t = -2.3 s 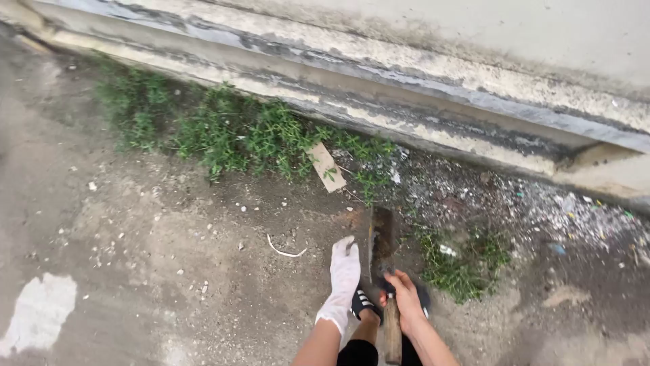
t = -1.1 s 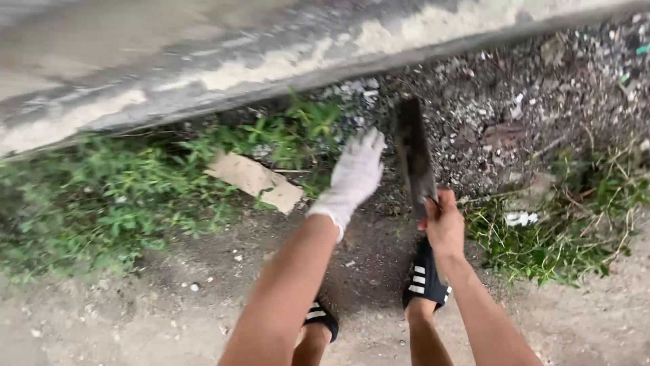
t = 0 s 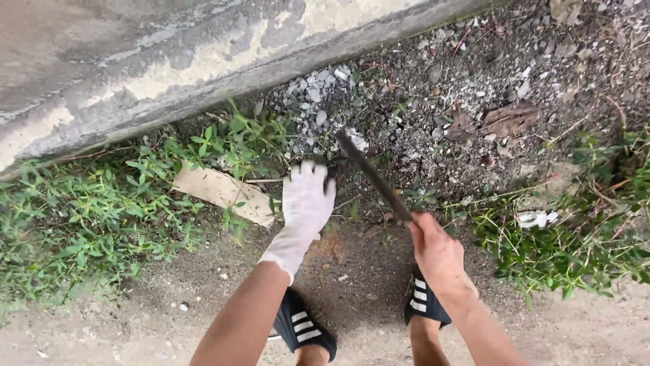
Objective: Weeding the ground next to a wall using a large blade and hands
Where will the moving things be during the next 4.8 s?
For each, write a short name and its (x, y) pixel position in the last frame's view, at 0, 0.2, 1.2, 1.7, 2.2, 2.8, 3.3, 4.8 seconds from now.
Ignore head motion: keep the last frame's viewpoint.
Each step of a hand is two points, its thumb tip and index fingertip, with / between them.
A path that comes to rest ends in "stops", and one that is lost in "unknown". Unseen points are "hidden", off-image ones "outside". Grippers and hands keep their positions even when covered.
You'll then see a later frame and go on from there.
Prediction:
large cleaver blade with wooden handle: (380, 183) (388, 152) (419, 170) (417, 173) (393, 161) (410, 190) (386, 183) (371, 178)
left hand: (332, 180)/(322, 173) (344, 147)/(321, 117) (398, 162)/(369, 156) (377, 156)/(372, 155) (365, 144)/(361, 146) (372, 175)/(363, 183) (360, 177)/(331, 156) (335, 172)/(327, 173)
right hand: (412, 226)/(411, 223) (414, 197)/(415, 192) (439, 215)/(444, 208) (440, 219)/(444, 215) (424, 205)/(421, 203) (431, 240)/(434, 235) (416, 223)/(417, 215) (399, 219)/(400, 212)

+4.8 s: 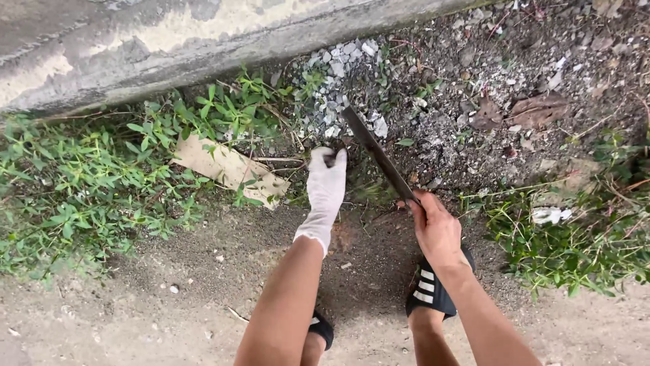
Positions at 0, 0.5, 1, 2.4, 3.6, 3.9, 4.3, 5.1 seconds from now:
large cleaver blade with wooden handle: (383, 162) (377, 159) (363, 161) (343, 163) (319, 129) (293, 120) (270, 175) (295, 133)
beige flat board piece: (231, 169) (231, 169) (231, 169) (231, 169) (231, 169) (231, 169) (248, 182) (205, 185)
bunch of leafy weeds: (236, 110) (236, 110) (236, 110) (236, 110) (211, 124) (221, 126) (216, 183) (182, 206)
left hand: (346, 154)/(336, 155) (330, 155)/(316, 135) (329, 150)/(326, 163) (284, 168)/(294, 150) (285, 120)/(251, 86) (245, 117)/(241, 116) (225, 171)/(229, 166) (279, 139)/(224, 99)
right hand: (410, 206)/(411, 198) (408, 200)/(408, 194) (393, 197)/(391, 188) (371, 208)/(371, 204) (352, 170)/(350, 169) (330, 157)/(327, 154) (303, 202)/(305, 198) (324, 172)/(324, 168)

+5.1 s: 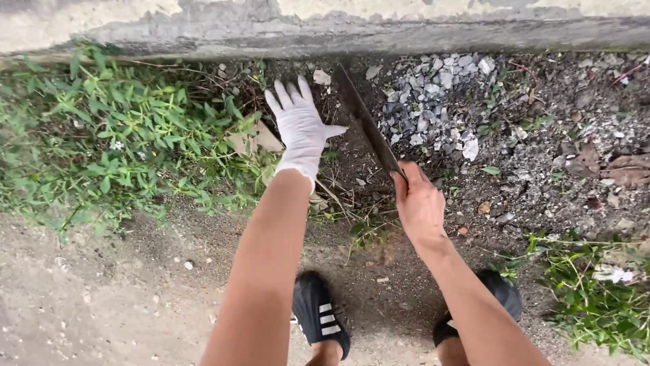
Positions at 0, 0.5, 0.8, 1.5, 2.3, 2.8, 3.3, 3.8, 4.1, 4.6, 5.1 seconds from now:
large cleaver blade with wooden handle: (373, 132) (357, 122) (363, 167) (337, 287) (162, 347) (262, 225) (310, 151) (317, 138) (306, 133) (284, 123) (280, 110)
left hand: (343, 133)/(299, 78) (316, 114)/(306, 105) (303, 156)/(304, 162) (265, 282)/(249, 255) (123, 322)/(123, 298) (173, 253)/(164, 219) (268, 179)/(259, 137) (305, 136)/(299, 89) (272, 136)/(266, 86) (262, 117)/(235, 68) (234, 98)/(234, 94)
right hand: (395, 180)/(396, 175) (385, 164)/(385, 161) (386, 213)/(389, 209) (390, 357)/(393, 329) outside (317, 306)/(315, 264) (324, 196)/(329, 189) (333, 184)/(338, 171) (326, 181)/(327, 168) (312, 165)/(313, 155) (312, 150)/(311, 142)

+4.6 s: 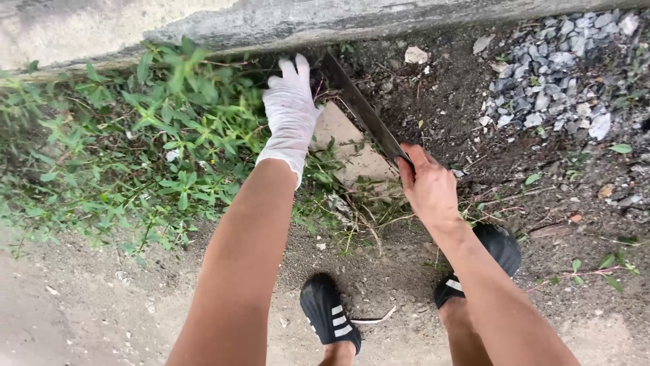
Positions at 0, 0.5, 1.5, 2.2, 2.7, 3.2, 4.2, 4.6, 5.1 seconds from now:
large cleaver blade with wooden handle: (367, 114) (361, 99) (359, 158) (319, 96) (325, 173) (346, 122) (348, 214) (353, 124) (370, 116)
left hand: (326, 109)/(297, 55) (292, 90)/(291, 85) (322, 213)/(295, 170) (290, 103)/(251, 80) (287, 193)/(288, 189) (318, 126)/(255, 106) (300, 222)/(285, 214) (315, 135)/(285, 138) (345, 119)/(315, 137)
right hand: (404, 161)/(403, 149) (402, 142)/(398, 133) (399, 203)/(399, 199) (363, 130)/(360, 124) (368, 198)/(365, 194) (385, 166)/(386, 162) (391, 240)/(389, 234) (396, 162)/(397, 157) (410, 154)/(411, 148)

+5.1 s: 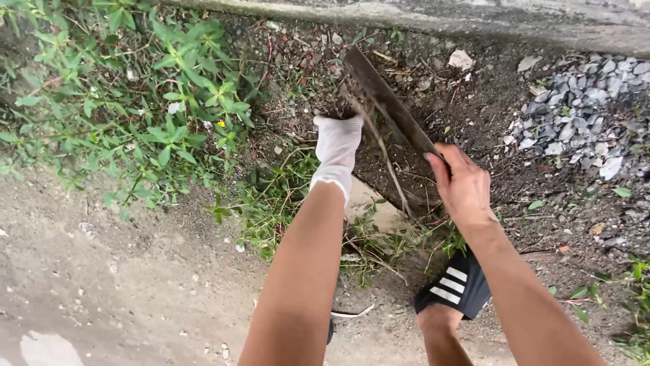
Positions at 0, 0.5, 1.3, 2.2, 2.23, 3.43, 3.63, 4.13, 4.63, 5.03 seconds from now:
large cleaver blade with wooden handle: (396, 112) (363, 120) (403, 264) (237, 330) (240, 336) (312, 132) (322, 128) (322, 117) (290, 73) (301, 113)
left hand: (366, 109)/(330, 122) (335, 143)/(335, 145) (341, 302)/(323, 252) (179, 328)/(153, 298) (186, 323)/(164, 292) (268, 101)/(285, 75) (288, 76)/(259, 22) (290, 63)/(254, 57) (277, 84)/(276, 88) (282, 129)/(282, 136)
right hand: (428, 158)/(430, 152) (406, 153)/(399, 145) (420, 323)/(427, 305) outside outside (310, 200)/(319, 183) (318, 190)/(332, 174) (326, 180)/(337, 165) (327, 128)/(324, 117) (344, 172)/(327, 158)

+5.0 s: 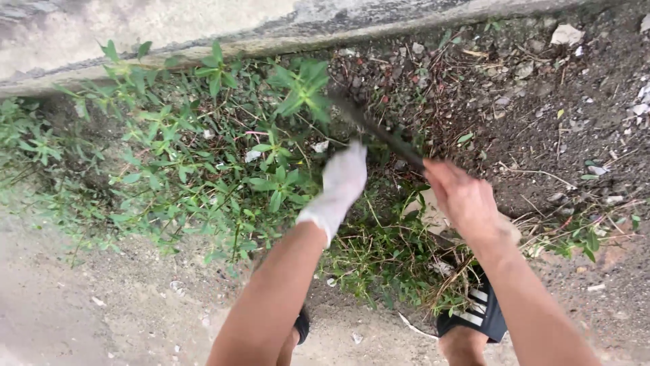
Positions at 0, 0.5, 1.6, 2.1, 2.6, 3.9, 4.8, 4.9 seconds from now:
large cleaver blade with wooden handle: (384, 134) (428, 125) (352, 119) (352, 137) (342, 166) (326, 162) (292, 93) (290, 94)
left hand: (362, 155)/(358, 161) (387, 111)/(353, 105) (295, 105)/(255, 59) (296, 104)/(239, 79) (300, 111)/(243, 80) (259, 163)/(248, 145) (294, 110)/(284, 110) (292, 113)/(275, 109)
right hand: (445, 185)/(421, 174) (456, 179)/(457, 170) (392, 161)/(393, 154) (391, 173)/(387, 158) (382, 202)/(373, 189) (364, 199)/(362, 190) (339, 123)/(336, 117) (341, 124)/(337, 114)

